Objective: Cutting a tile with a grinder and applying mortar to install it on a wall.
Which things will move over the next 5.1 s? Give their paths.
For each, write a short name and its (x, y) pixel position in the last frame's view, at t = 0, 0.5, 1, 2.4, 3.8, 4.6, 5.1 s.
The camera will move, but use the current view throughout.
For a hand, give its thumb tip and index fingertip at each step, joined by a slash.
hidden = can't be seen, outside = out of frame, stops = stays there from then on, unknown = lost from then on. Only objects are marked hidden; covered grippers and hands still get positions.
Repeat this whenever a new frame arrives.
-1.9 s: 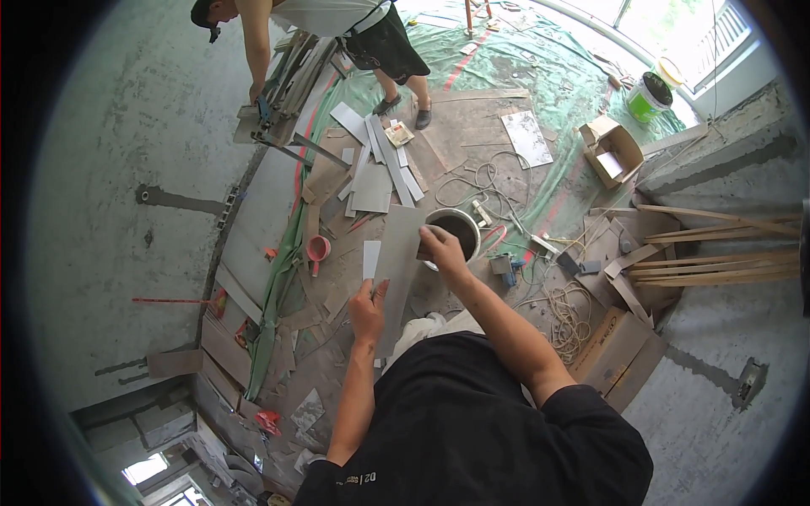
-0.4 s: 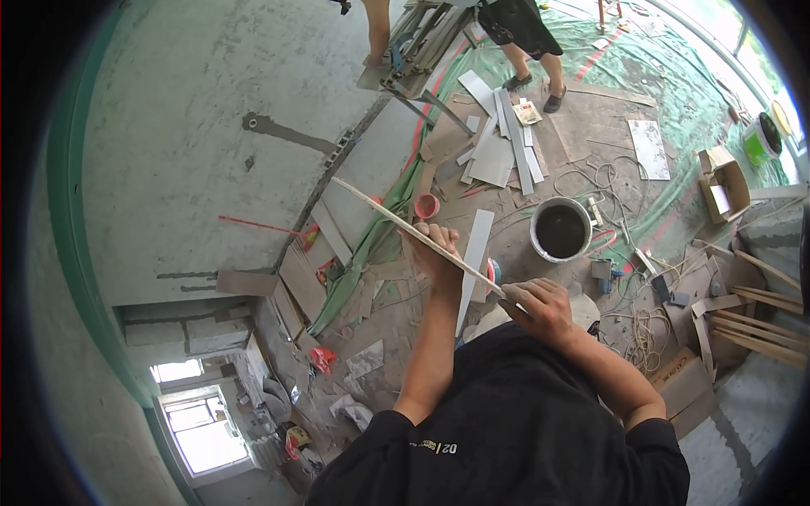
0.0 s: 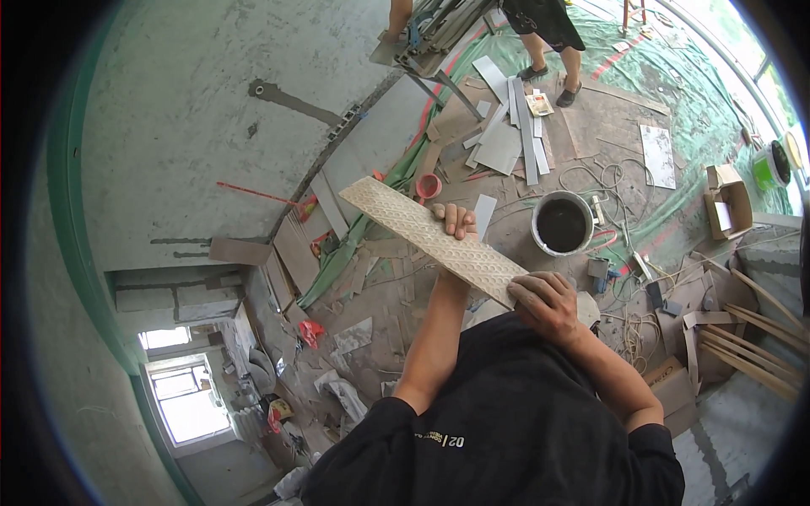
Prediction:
shorter grey tile with patterned back: (433, 237) (433, 240) (470, 211) (577, 349) (616, 298) (583, 230) (583, 228)
long glossy light-grey tile strip: (480, 228) (480, 228) (480, 228) (457, 210) (453, 219) (445, 98) (522, 29)
small dark sanding pad: (521, 301) (530, 281) hidden hidden hidden hidden hidden
left hand: (424, 220)/(440, 212) (427, 217)/(439, 214) (465, 208)/(489, 212) (483, 227)/(472, 200) (465, 252)/(473, 248) (453, 151)/(455, 147) (507, 101)/(513, 92)
right hand: (517, 303)/(514, 286) (528, 288)/(521, 270) (508, 277)/(507, 229) (567, 376)/(568, 378) (611, 314)/(611, 325) (575, 232)/(573, 252) (579, 230)/(567, 251)

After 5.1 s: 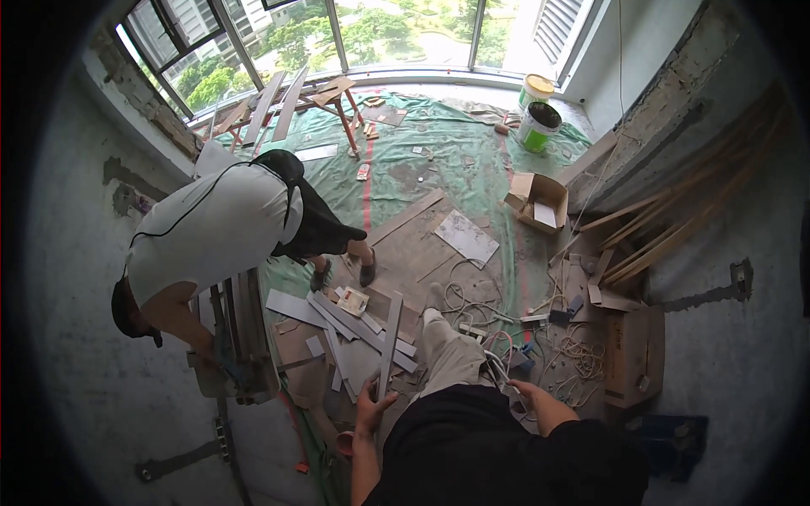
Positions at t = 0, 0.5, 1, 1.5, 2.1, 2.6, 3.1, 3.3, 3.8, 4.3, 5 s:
shorter grey tile with patterned back: (501, 374) (502, 248) (507, 236) (494, 153) (484, 88) (441, 37) (402, 35) (389, 35) (357, 33) (304, 38) (260, 62)
long glossy light-grey tile strip: (386, 367) (382, 222) (366, 163) (378, 109) (397, 108) (403, 86) (372, 61) (372, 57) (353, 52) (310, 55) (269, 57)
small dark sanding pad: hidden hidden hidden hidden hidden hidden (419, 32) (406, 31) (372, 27) (320, 28) (270, 56)
left hand: (396, 396)/(380, 373) (391, 231)/(383, 221) (378, 156)/(369, 158) (383, 107)/(375, 117) (403, 104)/(397, 117) (409, 78)/(404, 92) (382, 54)/(374, 68) (384, 50)/(377, 63) (360, 48)/(353, 56) (318, 46)/(314, 58) (277, 45)/(274, 57)
right hand: (504, 382)/(507, 395) (508, 255)/(510, 268) (508, 232)/(513, 254) (495, 153)/(487, 166) (486, 82)/(493, 97) (449, 37)/(446, 40) (406, 32)/(411, 36) (394, 32)/(400, 36) (361, 30)/(365, 33) (309, 33)/(316, 33) (257, 60)/(264, 62)

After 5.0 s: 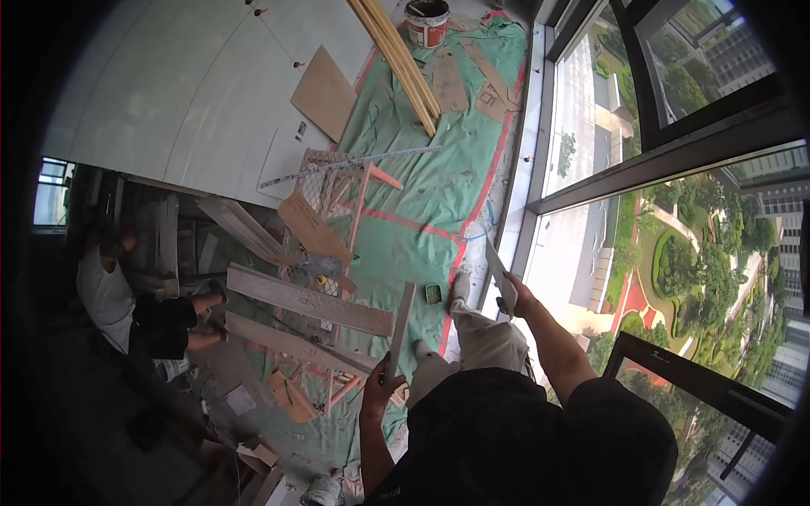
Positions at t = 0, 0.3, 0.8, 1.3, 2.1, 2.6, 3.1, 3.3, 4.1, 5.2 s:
shorter grey tile with patterned back: (501, 275) (516, 227) (529, 159) (540, 75) (535, 16) outside outside outside outside outside
long glossy light-grey tile strip: (396, 344) (421, 289) (424, 157) (446, 60) (462, 11) outside outside outside outside outside
small dark sanding pad: (502, 305) (517, 259) (537, 192) (545, 105) (546, 37) outside hidden hidden hidden hidden
left hand: (406, 378)/(390, 353) (431, 322)/(413, 297) (429, 182)/(413, 171) (458, 73)/(438, 70) (474, 12)/(460, 20) outside outside outside outside outside
right hand: (508, 270)/(498, 285) (523, 224)/(511, 236) (534, 156)/(525, 171) (548, 84)/(538, 93) (539, 20)/(538, 32) outside outside outside (447, 3)/(444, 2) outside

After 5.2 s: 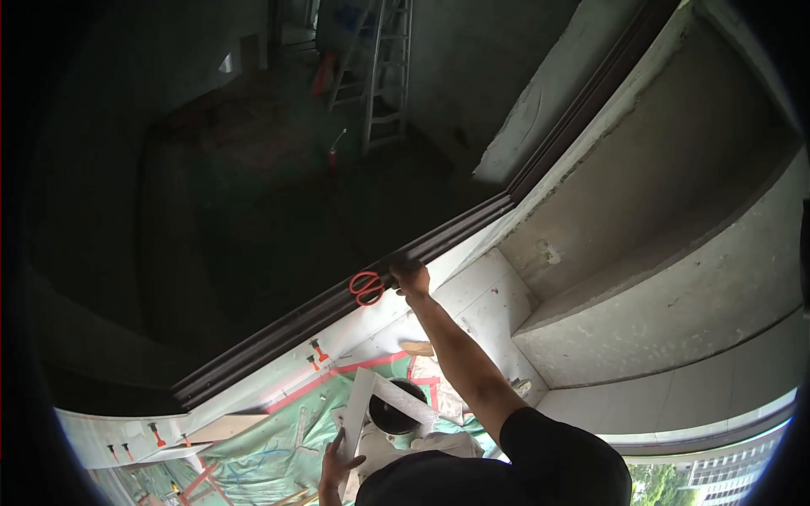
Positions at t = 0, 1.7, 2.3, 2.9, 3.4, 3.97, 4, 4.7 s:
long glossy light-grey tile strip: (352, 428) (368, 440) (385, 405) (319, 347) (323, 302) (327, 299) (326, 299) (314, 309)
red-handled scissors: (371, 286) (486, 217) stops
left hand: (367, 461)/(341, 430) (401, 463)/(366, 440) (420, 412)/(392, 375) (313, 349)/(295, 340) (313, 304)/(296, 303) (316, 301)/(300, 300) (316, 300)/(300, 299) (298, 312)/(284, 294)
right hand: (391, 265)/(393, 269) (486, 243)/(478, 248) (431, 372)/(418, 371) (399, 318)/(398, 327) (377, 273)/(373, 248) (374, 267)/(373, 250) (375, 266)/(373, 250) (364, 270)/(365, 249)

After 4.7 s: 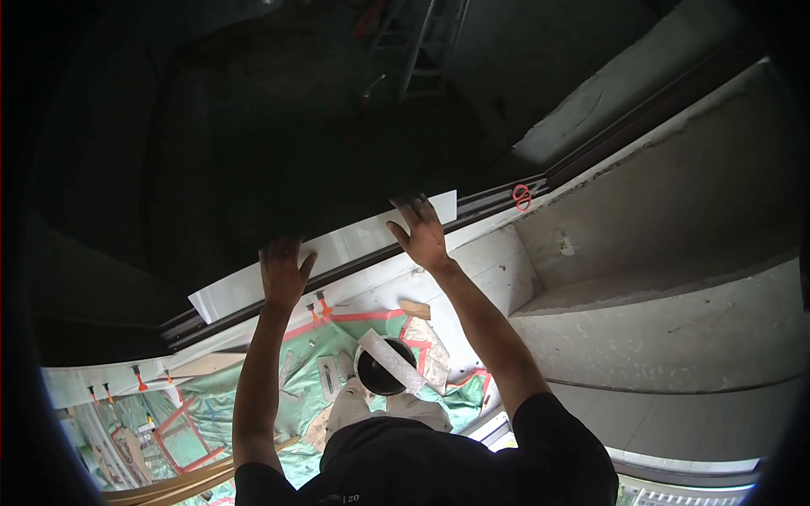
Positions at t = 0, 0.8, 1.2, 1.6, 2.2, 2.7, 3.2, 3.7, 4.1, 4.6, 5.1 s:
shorter grey tile with patterned back: (391, 361) (391, 361) (376, 359) (398, 361) (523, 346) (491, 389) (395, 424) (363, 455) (372, 483) (373, 501) outside
long glossy light-grey tile strip: (327, 253) (315, 211) stops
small dark sanding pad: hidden hidden hidden hidden hidden (508, 396) (439, 442) (436, 439) (423, 459) (412, 491) outside
left hand: (312, 256)/(300, 235) (394, 386)/(390, 387) (376, 365)/(369, 371) (394, 358)/(387, 354) (492, 348)/(488, 345) (490, 385)/(483, 376) (417, 452)/(415, 441) (391, 471)/(363, 448) (345, 505)/(349, 471) outside/(348, 481) outside/(322, 493)
right hand: (392, 223)/(398, 201) (453, 432)/(452, 433) (465, 430)/(460, 433) (461, 449)/(456, 452) (536, 379)/(525, 373) (511, 399)/(498, 396) (437, 436)/(436, 423) (432, 427)/(421, 421) (447, 449)/(413, 435) (394, 490)/(385, 489) outside

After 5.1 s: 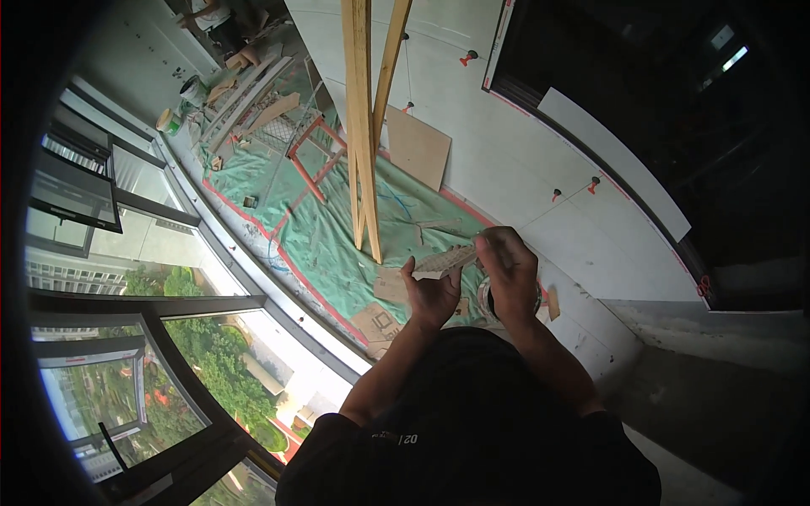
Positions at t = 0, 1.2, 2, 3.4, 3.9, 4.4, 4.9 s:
shorter grey tile with patterned back: (443, 263) (378, 250) (401, 271) (440, 284) (431, 289) (460, 272) (461, 278)
wooden-handled mortar trowel: (520, 283) (520, 283) (520, 283) (520, 283) (509, 301) stops
small dark sanding pad: (487, 252) (402, 246) (460, 264) hidden hidden hidden hidden
left hand: (407, 256)/(447, 246) (359, 250)/(396, 244) (378, 260)/(414, 257) (433, 274)/(446, 281) (440, 294)/(437, 298) (461, 275)/(463, 280) (452, 265)/(464, 280)
right hand: (482, 241)/(478, 241) (393, 265)/(397, 232) (448, 261)/(450, 249) (511, 312)/(513, 312) (512, 310)/(513, 308) (504, 304)/(504, 307) (504, 303)/(510, 307)

